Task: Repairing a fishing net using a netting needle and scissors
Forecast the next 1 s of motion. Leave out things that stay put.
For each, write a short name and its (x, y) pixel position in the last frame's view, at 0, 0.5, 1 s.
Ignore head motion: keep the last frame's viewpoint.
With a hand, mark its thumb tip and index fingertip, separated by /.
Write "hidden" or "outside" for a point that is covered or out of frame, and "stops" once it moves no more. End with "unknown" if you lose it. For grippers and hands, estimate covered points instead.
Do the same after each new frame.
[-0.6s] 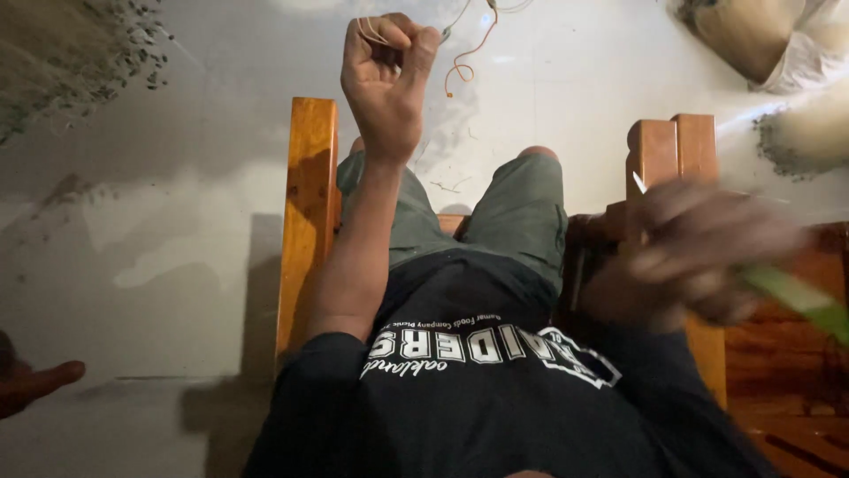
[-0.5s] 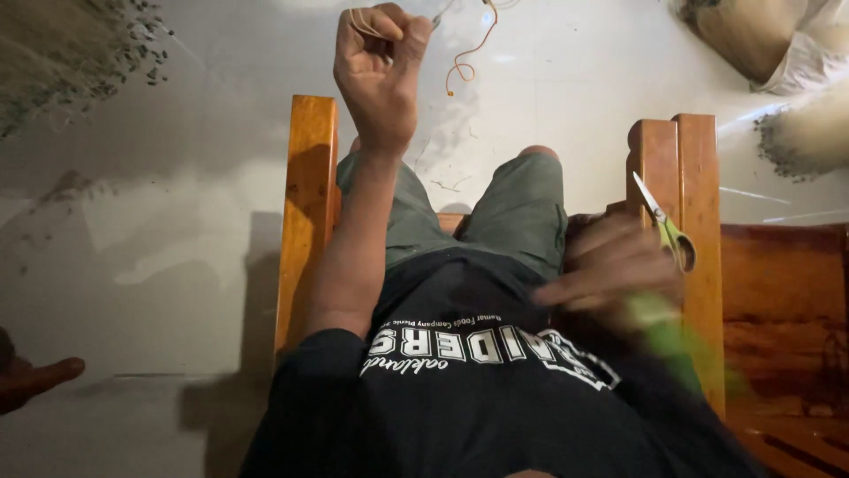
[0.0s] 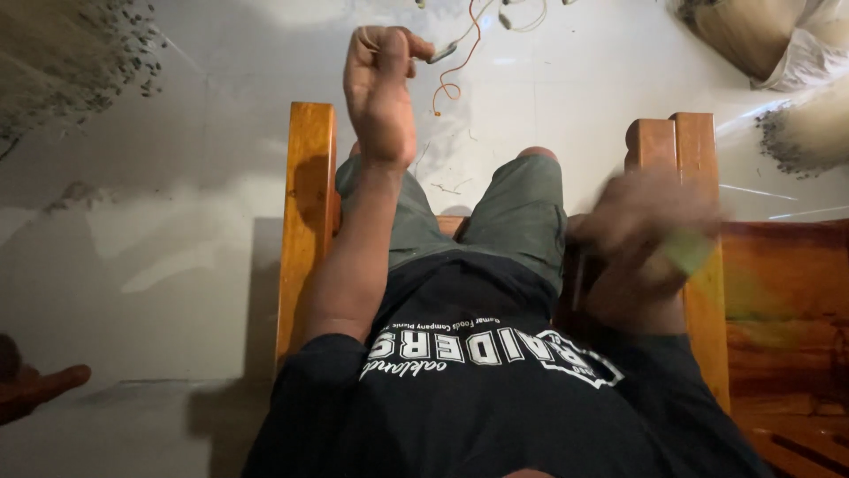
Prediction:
green plastic netting needle: (703, 266) (517, 76) (498, 64)
fishing net line with metal sinkers: (442, 53) (448, 85) (486, 82)
left hand: (402, 45)/(407, 51) (413, 55)/(418, 73) (442, 54)/(442, 70)
right hand: (669, 222)/(633, 241) (534, 65)/(536, 38) (501, 97)/(526, 32)

